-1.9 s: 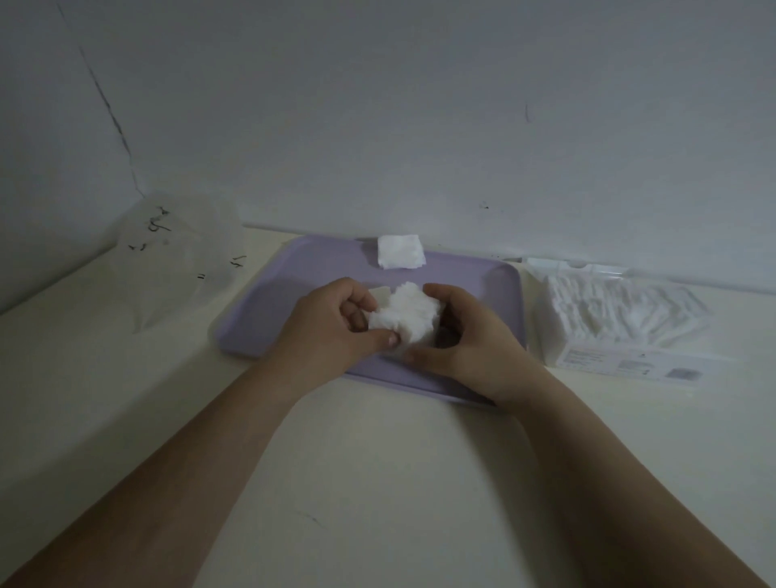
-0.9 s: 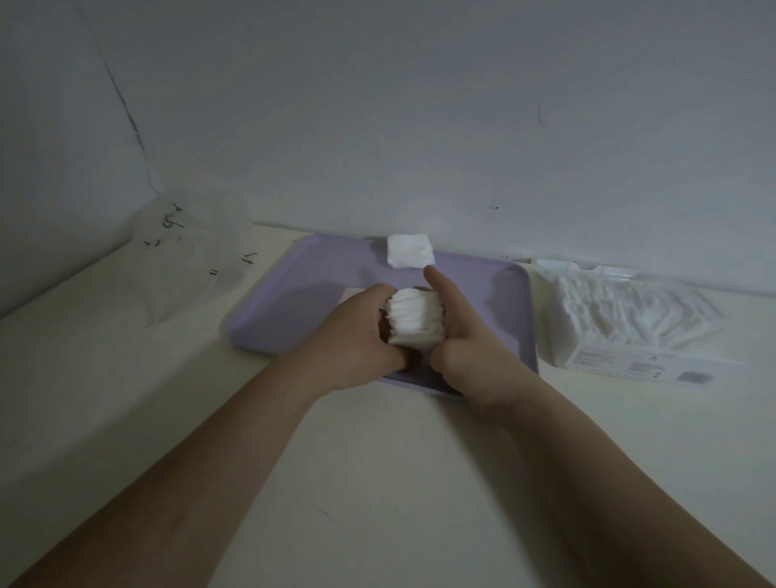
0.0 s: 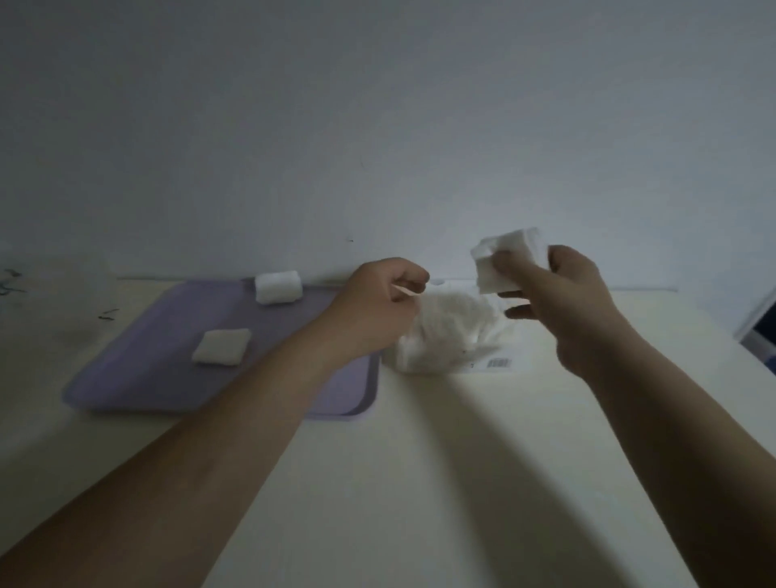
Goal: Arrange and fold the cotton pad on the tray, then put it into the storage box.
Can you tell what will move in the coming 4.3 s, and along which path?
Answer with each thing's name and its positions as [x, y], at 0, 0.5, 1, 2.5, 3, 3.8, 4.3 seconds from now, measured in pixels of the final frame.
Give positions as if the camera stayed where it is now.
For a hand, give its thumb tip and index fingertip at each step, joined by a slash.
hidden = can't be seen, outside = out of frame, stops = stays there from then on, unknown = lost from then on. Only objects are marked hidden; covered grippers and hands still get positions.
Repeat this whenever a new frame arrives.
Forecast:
thick stack of white cotton pads: [509, 259] [496, 308] [481, 311] hidden hidden hidden hidden
small stack of white cotton pads: [223, 347] [223, 347] [223, 347] [236, 355] [254, 363] [291, 355] [293, 356]
small stack of white cotton pads: [279, 287] [279, 287] [279, 287] [268, 290] [278, 334] [266, 329] [266, 329]
left hand: [409, 299]/[428, 283] [450, 334]/[476, 335] [446, 341]/[464, 336] [240, 347]/[232, 344] [245, 367]/[257, 336] [286, 366]/[276, 359] [284, 354]/[286, 360]
right hand: [497, 260]/[500, 266] [481, 313]/[507, 338] [463, 324]/[496, 334] [282, 292]/[283, 283] [288, 327]/[281, 308] [287, 358]/[291, 327] [304, 348]/[291, 319]

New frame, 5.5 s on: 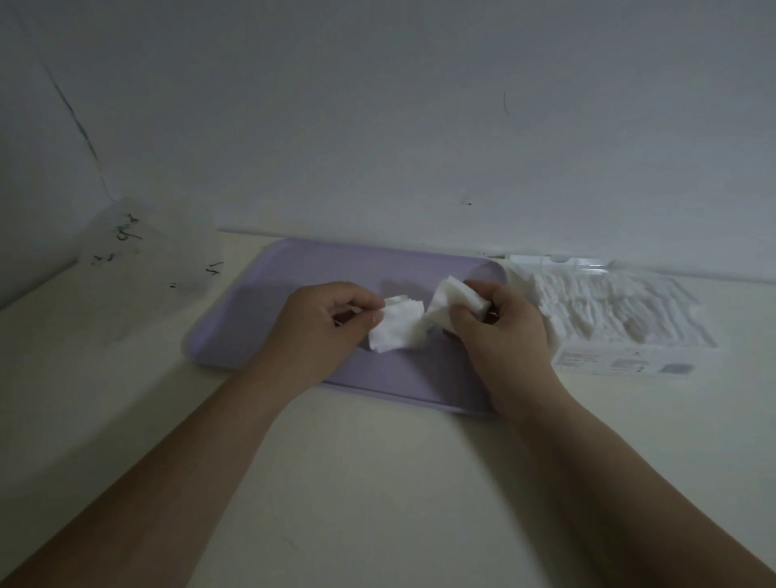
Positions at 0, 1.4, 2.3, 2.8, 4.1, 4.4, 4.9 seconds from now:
small stack of white cotton pads: [456, 303] [417, 322] [430, 319] [418, 328] [422, 332] [418, 328] [428, 320]
left hand: [372, 316]/[378, 311] [395, 310]/[394, 305] [363, 278]/[366, 278] [398, 310]/[399, 307] [409, 338]/[415, 327] [387, 314]/[398, 310] [407, 326]/[397, 336]
right hand: [460, 305]/[459, 283] [441, 306]/[419, 302] [451, 302]/[441, 297] [445, 307]/[428, 302] [443, 325]/[425, 289] [427, 328]/[425, 301] [432, 319]/[427, 297]

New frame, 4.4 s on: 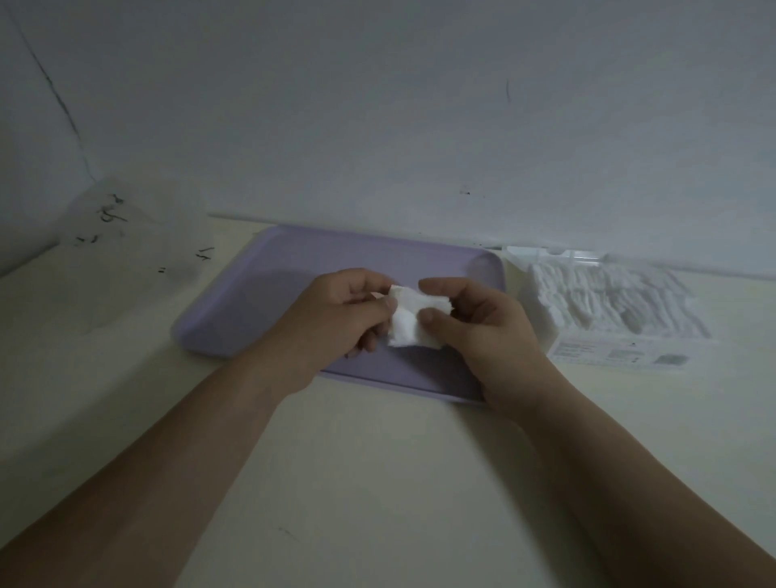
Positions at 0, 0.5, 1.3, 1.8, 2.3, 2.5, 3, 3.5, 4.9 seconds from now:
small stack of white cotton pads: [417, 316] [427, 309] [418, 311] [454, 282] [457, 287] [451, 289] [424, 302] [435, 300] [447, 305]
small stack of white cotton pads: [402, 298] [402, 298] [402, 298] [402, 298] [407, 303] [409, 286] [403, 296] [391, 311] [416, 290]
left hand: [385, 302]/[396, 299] [406, 315]/[396, 325] [404, 318]/[398, 306] [363, 290]/[363, 269] [391, 305]/[381, 294] [391, 285]/[382, 278] [414, 298]/[403, 289] [382, 288]/[388, 282] [407, 285]/[408, 279]
right hand: [426, 317]/[424, 290] [431, 308]/[426, 286] [421, 326]/[426, 286] [463, 290]/[465, 277] [469, 290]/[471, 279] [456, 292]/[457, 279] [442, 296]/[427, 283] [436, 307]/[441, 292] [433, 301]/[430, 287]

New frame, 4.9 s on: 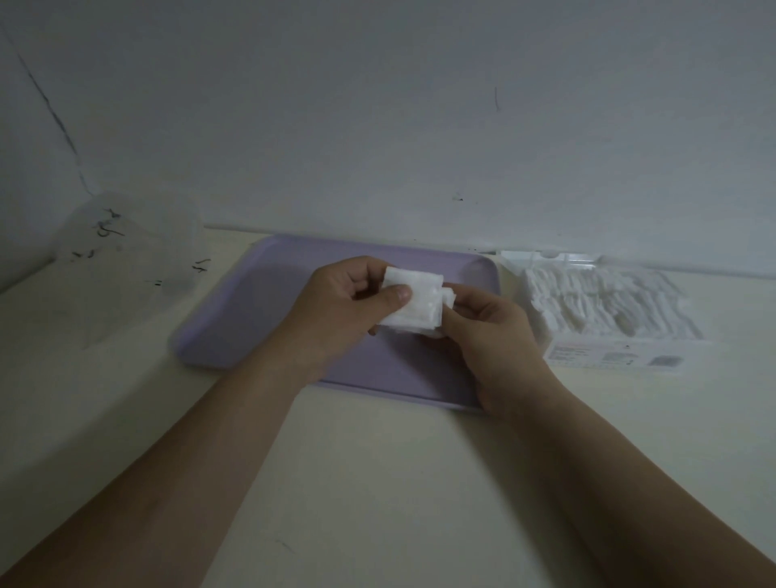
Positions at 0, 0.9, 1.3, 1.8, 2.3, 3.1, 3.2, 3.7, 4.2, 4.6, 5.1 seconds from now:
small stack of white cotton pads: [441, 312] [435, 300] [430, 300] [436, 307] [435, 310] [414, 318] [414, 325] [433, 278] [691, 251] [758, 284] [712, 296]
small stack of white cotton pads: [410, 298] [394, 270] [424, 298] [433, 304] [433, 307] [413, 314] [413, 321] [432, 274] [694, 252] [759, 285] [714, 296]
left hand: [400, 292]/[401, 287] [387, 269]/[383, 270] [417, 306]/[407, 306] [426, 316]/[402, 309] [422, 314]/[407, 309] [420, 340]/[419, 318] [423, 343]/[424, 327] [435, 305]/[426, 282] [610, 282]/[611, 264] [696, 337]/[718, 333] [661, 346]/[650, 347]
right hand: [427, 308]/[424, 294] [438, 307]/[447, 275] [431, 316]/[435, 290] [443, 277]/[438, 297] [444, 284]/[427, 292] [425, 312]/[421, 278] [432, 305]/[418, 282] [461, 329]/[443, 240] [686, 250]/[673, 251] [750, 284]/[749, 298] [699, 309]/[704, 308]

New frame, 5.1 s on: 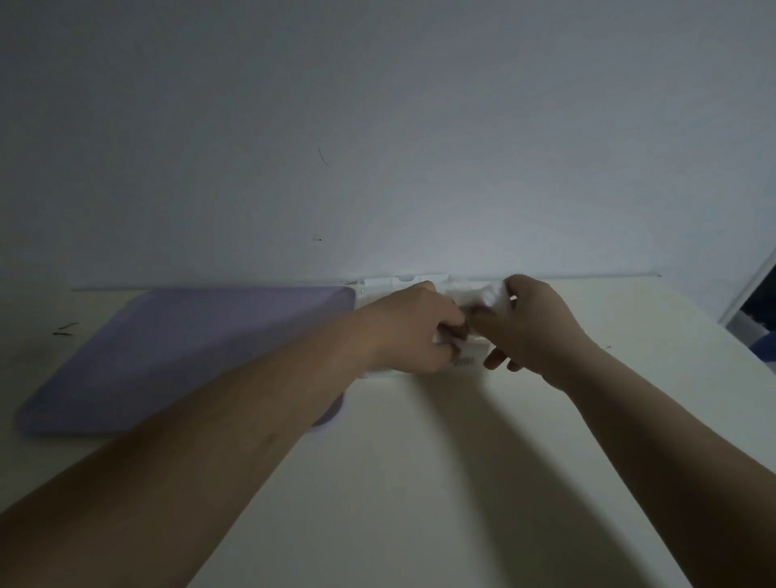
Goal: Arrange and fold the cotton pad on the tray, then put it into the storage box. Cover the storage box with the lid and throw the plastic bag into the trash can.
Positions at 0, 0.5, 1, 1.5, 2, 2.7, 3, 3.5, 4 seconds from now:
small stack of white cotton pads: [487, 301] [465, 308] hidden hidden hidden hidden hidden hidden hidden
small stack of white cotton pads: [487, 301] [465, 308] hidden hidden hidden hidden hidden hidden hidden
left hand: [457, 347]/[454, 349] [437, 338]/[458, 327] [435, 341]/[454, 334] [434, 327]/[450, 331] [361, 298]/[356, 292] [363, 298]/[354, 265] [370, 304]/[359, 268] [350, 332]/[370, 294] [377, 363]/[376, 316]
right hand: [478, 313]/[487, 311] [466, 322]/[470, 327] [463, 323]/[478, 312] [466, 333]/[482, 339] [474, 285]/[465, 297] [473, 305]/[458, 306] [474, 307]/[467, 279] [436, 340]/[426, 296] [429, 362]/[417, 310]

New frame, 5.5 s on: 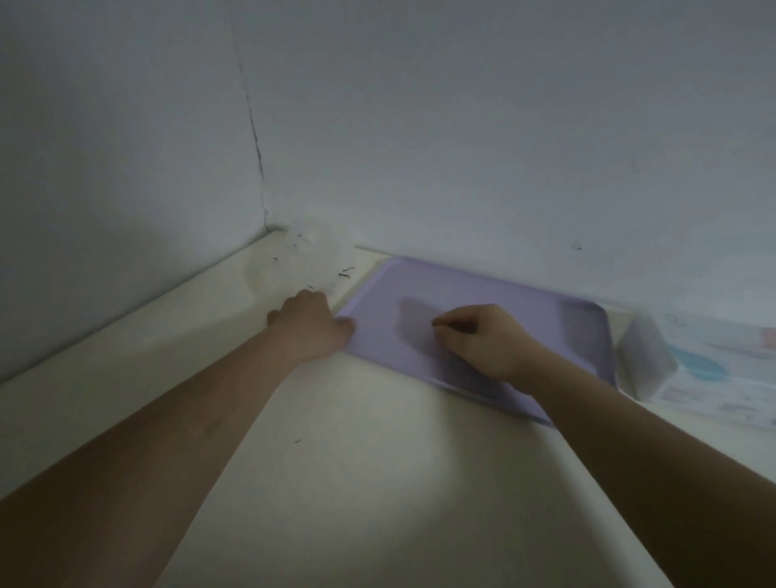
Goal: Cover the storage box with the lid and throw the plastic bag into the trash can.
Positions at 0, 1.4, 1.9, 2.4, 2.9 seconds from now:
translucent plastic bag: [303, 267] outside hidden outside outside
left hand: [351, 318]/[319, 308] outside unknown
right hand: [439, 330]/[432, 330] outside outside outside outside

